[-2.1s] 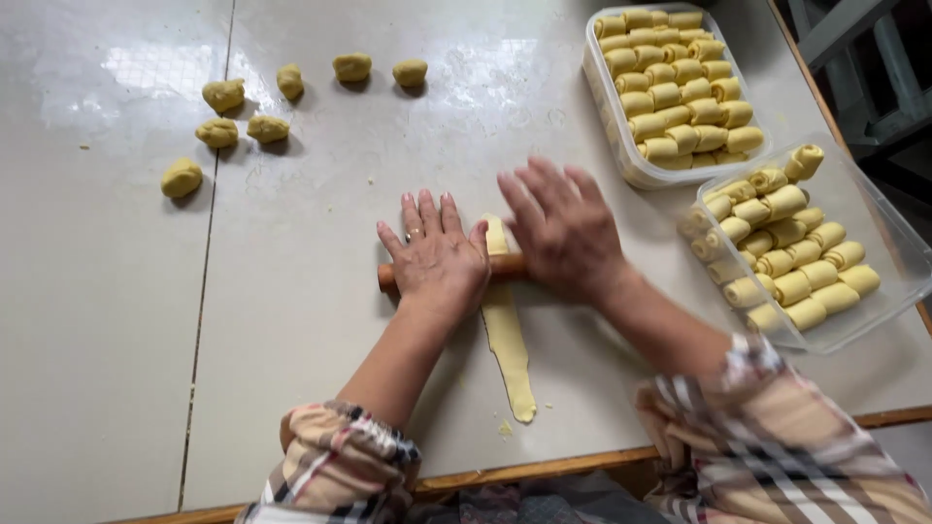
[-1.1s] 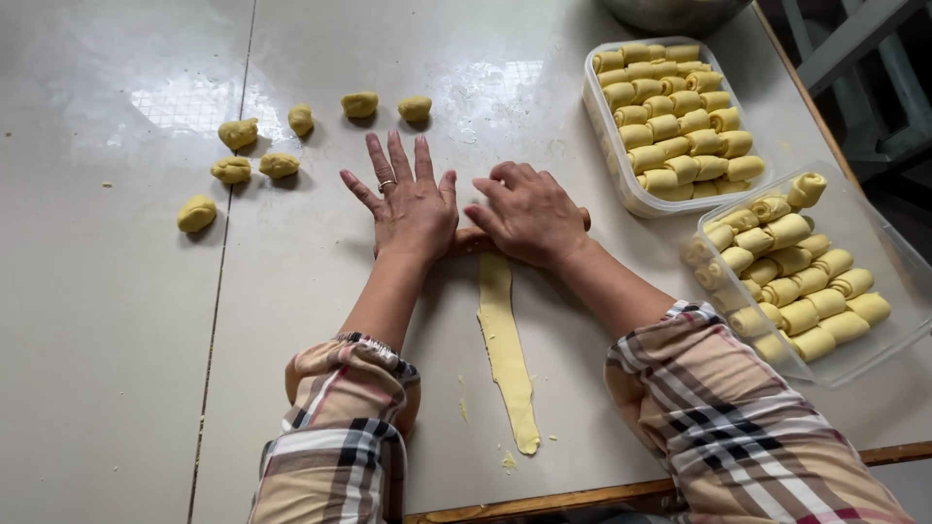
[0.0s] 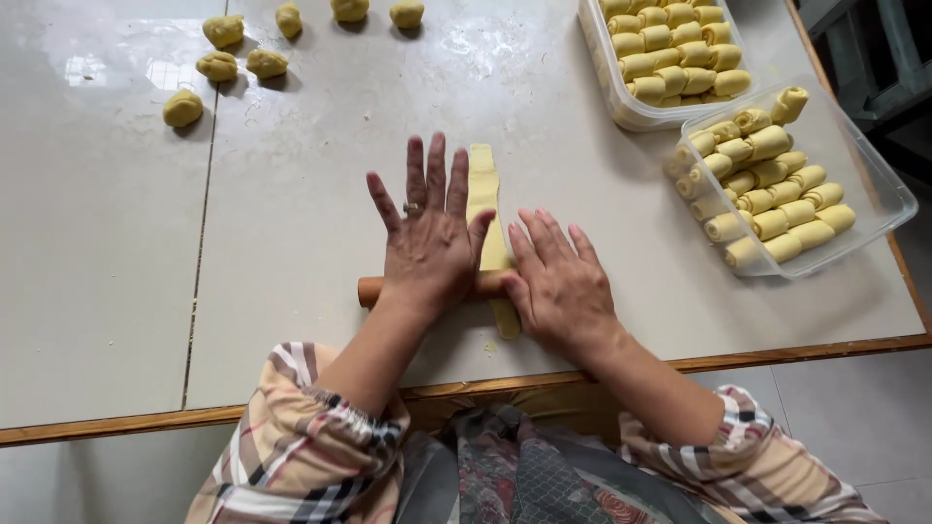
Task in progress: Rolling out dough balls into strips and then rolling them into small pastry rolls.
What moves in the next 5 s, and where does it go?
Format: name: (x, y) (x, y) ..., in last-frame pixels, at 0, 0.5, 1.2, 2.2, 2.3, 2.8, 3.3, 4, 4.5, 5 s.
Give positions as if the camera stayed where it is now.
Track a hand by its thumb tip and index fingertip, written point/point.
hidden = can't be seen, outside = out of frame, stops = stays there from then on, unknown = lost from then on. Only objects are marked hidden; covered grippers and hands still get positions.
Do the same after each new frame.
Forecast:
wooden rolling pin: (478, 287) (480, 305) (586, 147) (589, 139) stops
yellow dough strip: (491, 240) (486, 240) (493, 260) (492, 261) (491, 261) (492, 267) (492, 270) (493, 277) (497, 289) (502, 315)
left hand: (495, 208)/(460, 150) (500, 232)/(458, 188) (447, 210)/(429, 165) (477, 168)/(475, 165) (477, 166)/(472, 168) (484, 181)/(477, 162) (480, 210)/(476, 200) (489, 249)/(478, 239) (493, 294)/(484, 271) (505, 326)/(488, 292)
right hand: (503, 279)/(509, 226) (498, 270)/(501, 234) (591, 172)/(614, 151) (503, 156)/(491, 122) (483, 166)/(481, 152) (483, 185)/(488, 181) (492, 208)/(489, 189) (493, 256)/(486, 224) (502, 282)/(495, 267) (511, 330)/(505, 305)

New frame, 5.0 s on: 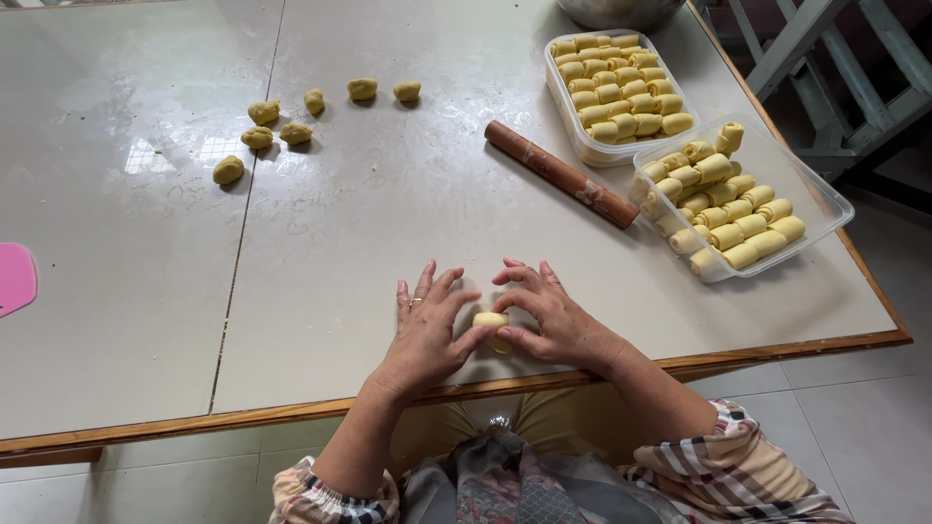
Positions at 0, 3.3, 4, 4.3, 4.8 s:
yellow dough strip: (491, 323) (736, 161) stops
yellow dough ball: (296, 132) (296, 132) (296, 132) (293, 130) (318, 159)
left hand: (493, 332)/(478, 304) (449, 365)/(405, 318) (401, 288)/(381, 251) (311, 152)/(310, 109) (382, 222)/(380, 198)
right hand: (500, 337)/(494, 316) (736, 159)/(742, 163) (753, 168)/(748, 161) (553, 249)/(543, 235) (548, 239)/(538, 229)

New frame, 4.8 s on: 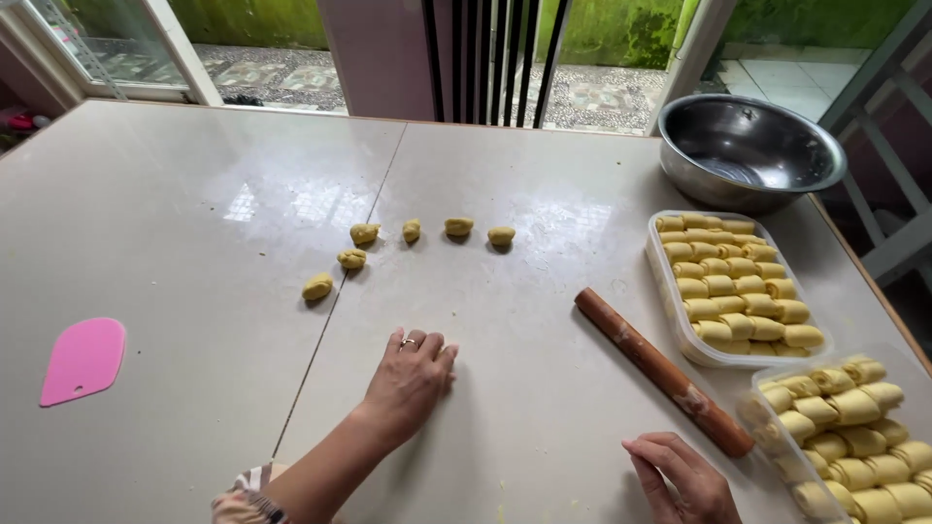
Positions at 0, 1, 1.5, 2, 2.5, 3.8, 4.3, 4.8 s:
wooden rolling pin: (663, 371) (663, 371) (663, 371) (663, 371) (663, 371) (660, 402) (668, 405) (663, 444)
yellow dough ball: (351, 259) (351, 259) (341, 251) (328, 329) (308, 455) hidden hidden (544, 516)
yellow dough ball: (399, 300) (433, 363) (433, 363) (433, 363) (378, 376) stops
yellow dough ball: (364, 233) (364, 233) (372, 242) (337, 389) (322, 391) stops
yellow dough ball: (411, 230) (411, 230) (396, 252) (350, 339) stops
yellow dough ball: (459, 227) (459, 227) (421, 274) (374, 332) stops
left hand: (448, 375)/(451, 350) (374, 332)/(364, 305) (384, 251)/(372, 244) (351, 403)/(329, 382) (338, 428)/(294, 391) outside/(582, 466) (599, 464)/(574, 402) (577, 419)/(531, 368)
right hand: (636, 460)/(624, 446) (457, 275)/(465, 261) (399, 264)/(399, 247) (382, 352)/(344, 302) (366, 394)/(363, 357) (655, 415)/(653, 378) (663, 420)/(667, 375) (670, 469)/(667, 414)

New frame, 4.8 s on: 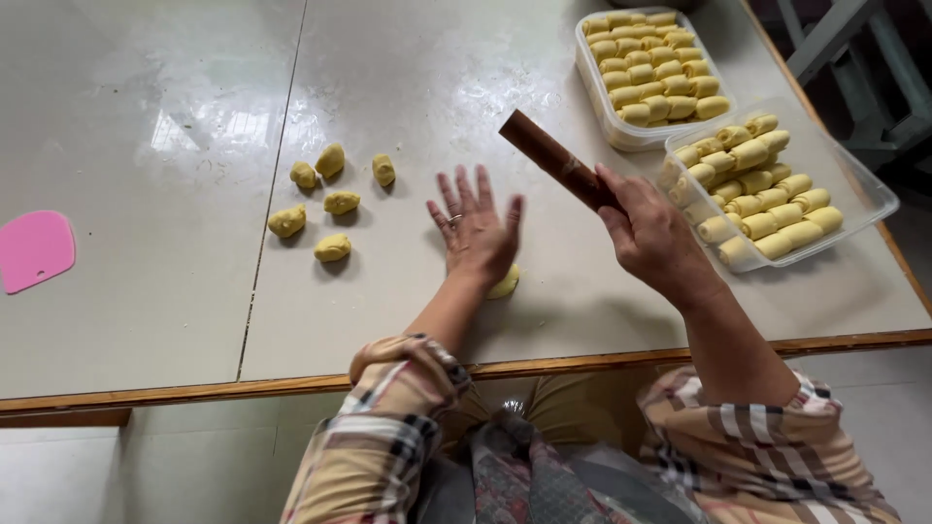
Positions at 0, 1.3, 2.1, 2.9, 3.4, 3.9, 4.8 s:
wooden rolling pin: (594, 189) (521, 240) (508, 194) (496, 302) (499, 304) (502, 321) (493, 239)
yellow dough ball: (504, 281) (492, 269) (489, 252) (481, 254) (483, 258) (472, 273) (487, 272)
left hand: (524, 199)/(481, 170) (501, 213)/(479, 179) (463, 128)/(429, 81) (488, 265)/(461, 220) (478, 239)/(448, 209) (454, 304)/(424, 240) (474, 185)/(447, 153)
right hand: (602, 211)/(597, 164) (506, 240)/(509, 196) (506, 179)/(513, 176) (479, 285)/(485, 241) (487, 260)/(493, 225) (503, 336)/(503, 313) (480, 202)/(474, 162)

